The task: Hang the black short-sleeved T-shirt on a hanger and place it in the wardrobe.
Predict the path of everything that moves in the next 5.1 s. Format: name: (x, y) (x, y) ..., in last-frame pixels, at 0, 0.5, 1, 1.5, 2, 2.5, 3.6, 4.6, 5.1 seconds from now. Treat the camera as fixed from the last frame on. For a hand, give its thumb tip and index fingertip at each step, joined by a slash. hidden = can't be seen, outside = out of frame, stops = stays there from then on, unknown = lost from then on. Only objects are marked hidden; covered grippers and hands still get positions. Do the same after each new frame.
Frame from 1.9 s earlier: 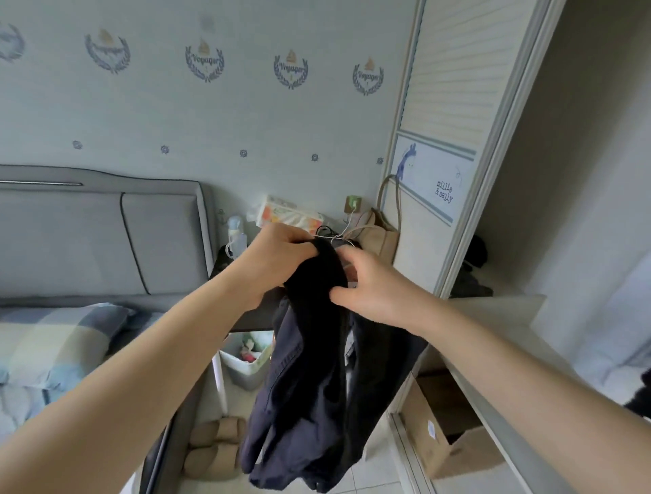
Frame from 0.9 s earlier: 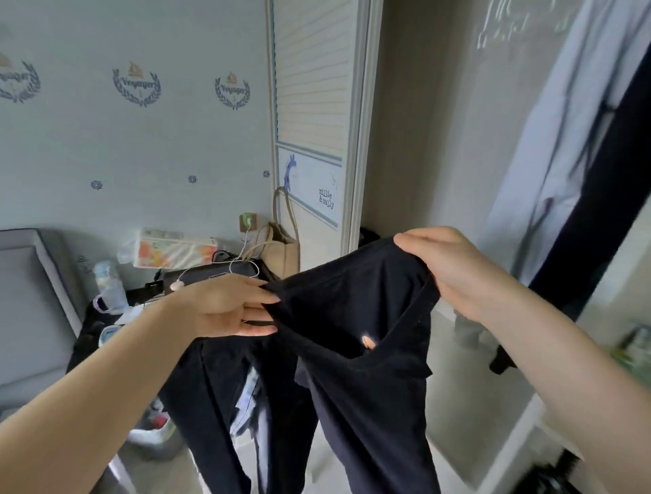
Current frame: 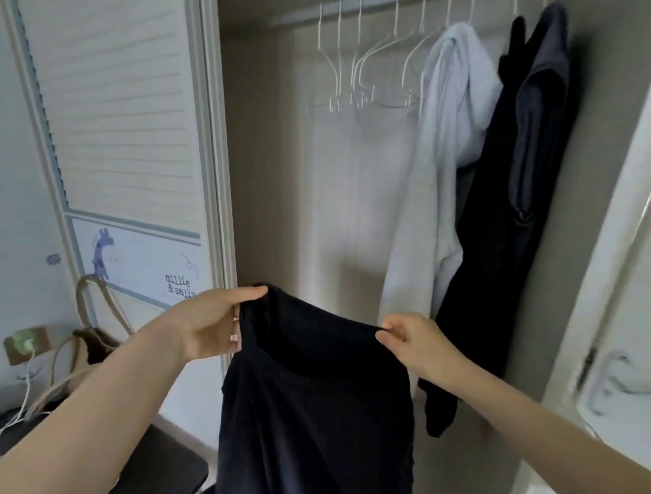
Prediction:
black short-sleeved T-shirt: (317, 407) (285, 301) (290, 248) (294, 227) (304, 227) (281, 291) (296, 319) (299, 298) (292, 287)
white wire hanger: (415, 66) (415, 66) (415, 66) (427, 61) (421, 44) (375, 140) (356, 249) (354, 196) (342, 180)
left hand: (271, 296)/(272, 304) (287, 202)/(292, 215) (287, 162)/(292, 173) (304, 147)/(307, 158) (308, 155)/(310, 170) (295, 183)/(279, 204) (327, 196)/(309, 214) (316, 142)/(311, 158) (302, 136)/(303, 150)
right hand: (376, 330)/(384, 347) (359, 187)/(352, 192) (403, 22)/(412, 6) (419, 46)/(418, 56) (403, 46)/(410, 45) (365, 125)/(366, 122) (401, 239)/(372, 234) (414, 247)/(395, 234) (352, 297)/(346, 265)

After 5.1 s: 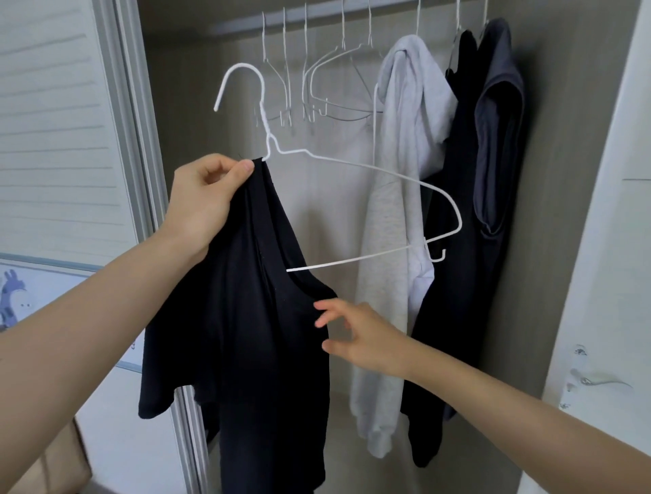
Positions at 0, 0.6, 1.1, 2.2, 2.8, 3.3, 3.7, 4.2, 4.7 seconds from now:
black short-sleeved T-shirt: (249, 341) (230, 354) (250, 369) (287, 339) (295, 303) (307, 272) (287, 220) (343, 165) (352, 172)
white wire hanger: (300, 209) (243, 242) (276, 262) (299, 230) (306, 191) (319, 104) (336, 61) (362, 42) (364, 73)
left hand: (248, 160)/(251, 176) (194, 194)/(199, 209) (250, 219)/(251, 232) (217, 215)/(224, 230) (216, 219)/(224, 203) (352, 224)/(328, 135) (286, 200)/(297, 192) (334, 171)/(341, 156) (344, 186)/(350, 166)
right hand: (322, 340)/(312, 302) (349, 324)/(341, 313) (346, 256)/(344, 269) (381, 238)/(393, 266) (393, 190)/(417, 200) (319, 107)/(310, 104) (329, 51)/(323, 50) (369, 24)/(360, 30) (367, 62)/(366, 61)

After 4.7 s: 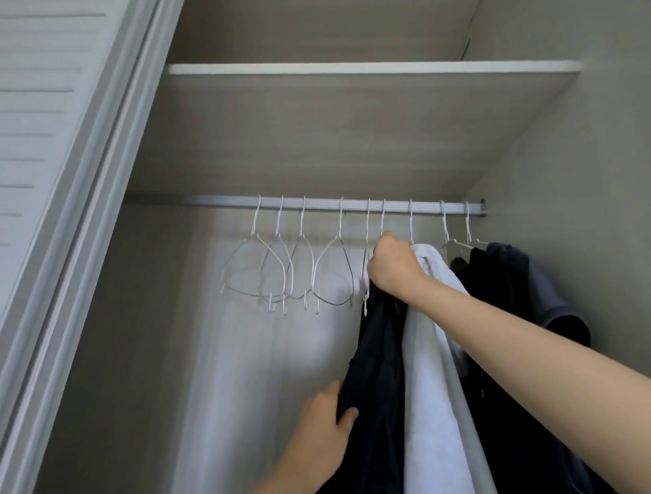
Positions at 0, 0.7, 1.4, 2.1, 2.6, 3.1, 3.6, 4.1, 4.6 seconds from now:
black short-sleeved T-shirt: (374, 392) outside outside stops
left hand: (355, 406)/(361, 374) outside/(352, 474) unknown
right hand: (384, 260)/(382, 259) (389, 351)/(390, 294) unknown

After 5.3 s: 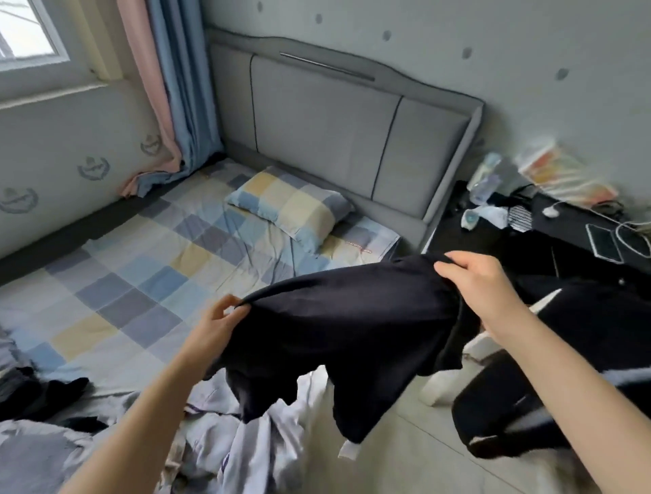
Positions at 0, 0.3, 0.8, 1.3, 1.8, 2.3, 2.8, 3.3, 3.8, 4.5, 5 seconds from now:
black short-sleeved T-shirt: (341, 326) (413, 335) outside outside outside outside outside outside outside outside outside
left hand: (248, 306)/(249, 314) (358, 253)/(369, 256) outside outside outside outside outside outside outside outside outside
right hand: (432, 268)/(431, 278) (564, 375)/(572, 379) outside outside outside outside outside outside unknown

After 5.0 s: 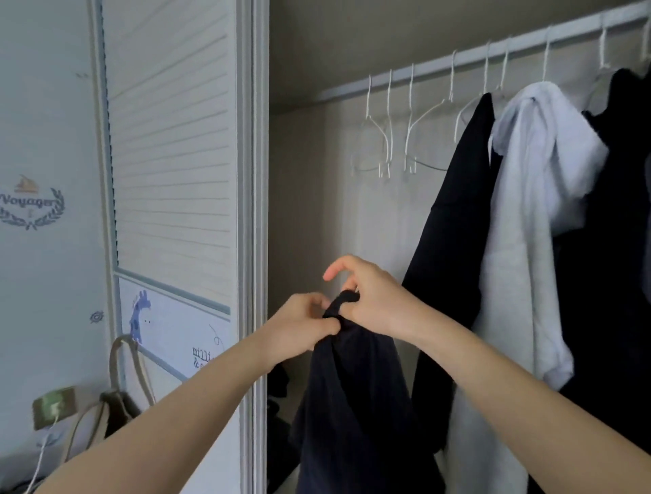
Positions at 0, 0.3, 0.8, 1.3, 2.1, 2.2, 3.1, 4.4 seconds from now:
black short-sleeved T-shirt: (361, 413) (327, 356) (290, 315) (301, 290) (286, 301) (284, 307) (294, 367) (259, 408)
white wire hanger: (468, 124) (468, 124) (468, 124) (468, 133) (452, 116) (448, 115) (425, 270) (340, 334)
left hand: (339, 331)/(340, 325) (345, 282)/(328, 294) (317, 255)/(319, 259) (302, 228)/(305, 242) (298, 211)/(301, 228) (301, 216)/(304, 238) (304, 241)/(298, 269) (306, 264)/(274, 283)
right hand: (341, 304)/(322, 278) (362, 280)/(361, 279) (429, 110)/(422, 106) (464, 123)/(465, 115) (445, 107)/(436, 118) (437, 116)/(428, 115) (534, 315)/(477, 275) (424, 361)/(394, 332)

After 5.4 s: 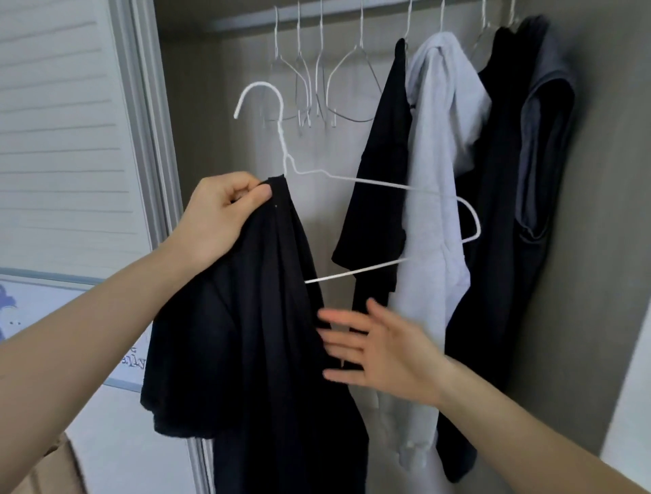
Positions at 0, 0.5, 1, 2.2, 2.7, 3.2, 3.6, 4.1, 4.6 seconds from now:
black short-sleeved T-shirt: (259, 346) (220, 355) (219, 380) (332, 293) (424, 229) (351, 195) (349, 175) (375, 178) (380, 182)
white wire hanger: (310, 219) (297, 240) (239, 271) (321, 169) (395, 84) (383, 26) (384, 41) (385, 63) (381, 71)
left hand: (269, 186)/(264, 210) (259, 201)/(256, 223) (195, 227)/(196, 246) (235, 174)/(245, 192) (339, 158)/(352, 163) (373, 173)/(366, 132) (325, 174)/(335, 179) (341, 189)/(351, 196) (344, 204)/(360, 197)
right hand: (355, 305)/(318, 317) (282, 377)/(273, 319) (362, 330)/(354, 320) (426, 166)/(405, 193) (428, 49)/(417, 44) (357, 13)/(356, 11) (380, 35)/(376, 44) (388, 50)/(383, 62) (387, 59)/(387, 56)

